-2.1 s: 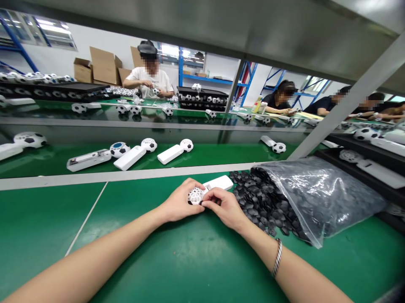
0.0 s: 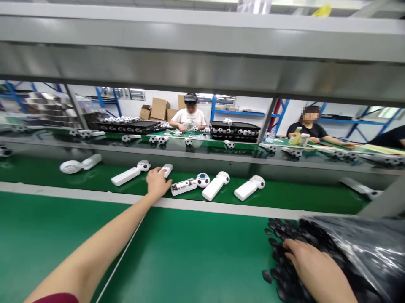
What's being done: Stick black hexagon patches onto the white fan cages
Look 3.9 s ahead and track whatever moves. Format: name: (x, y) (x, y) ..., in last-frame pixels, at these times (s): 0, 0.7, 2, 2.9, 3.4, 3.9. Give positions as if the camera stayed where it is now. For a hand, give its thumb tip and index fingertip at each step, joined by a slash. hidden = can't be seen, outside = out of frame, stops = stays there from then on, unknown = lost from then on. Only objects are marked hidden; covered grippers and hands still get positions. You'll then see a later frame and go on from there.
white soccer-ball handheld fan: (164, 173) (207, 183) stops
white soccer-ball fan with blue center: (191, 184) (196, 209) (220, 257) (218, 260) stops
white folding soccer-ball handheld fan: (81, 164) (81, 164) (81, 164) (131, 166) (144, 187) (137, 221)
left hand: (172, 180)/(167, 171) (197, 215)/(197, 205) (245, 260)/(243, 234) (136, 172)/(120, 164) (147, 196)/(141, 186) unknown
right hand: (291, 251)/(285, 252) (278, 244)/(270, 241) (248, 254)/(246, 236) (276, 276)/(268, 270) (271, 269)/(271, 272) (269, 252)/(263, 252)

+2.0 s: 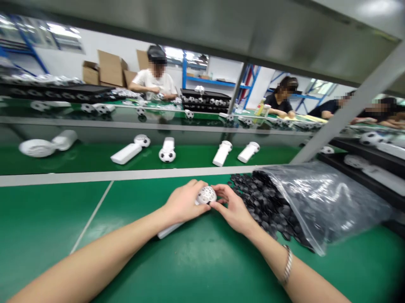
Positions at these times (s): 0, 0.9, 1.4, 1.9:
white folding soccer-ball handheld fan: (49, 145) (80, 141) (99, 160) (94, 195)
left hand: (212, 207)/(211, 189) (92, 148)/(64, 139) (109, 171)/(100, 162) unknown
right hand: (214, 203)/(213, 190) (235, 213)/(230, 211) (232, 209)/(232, 211) (230, 197)/(226, 199)

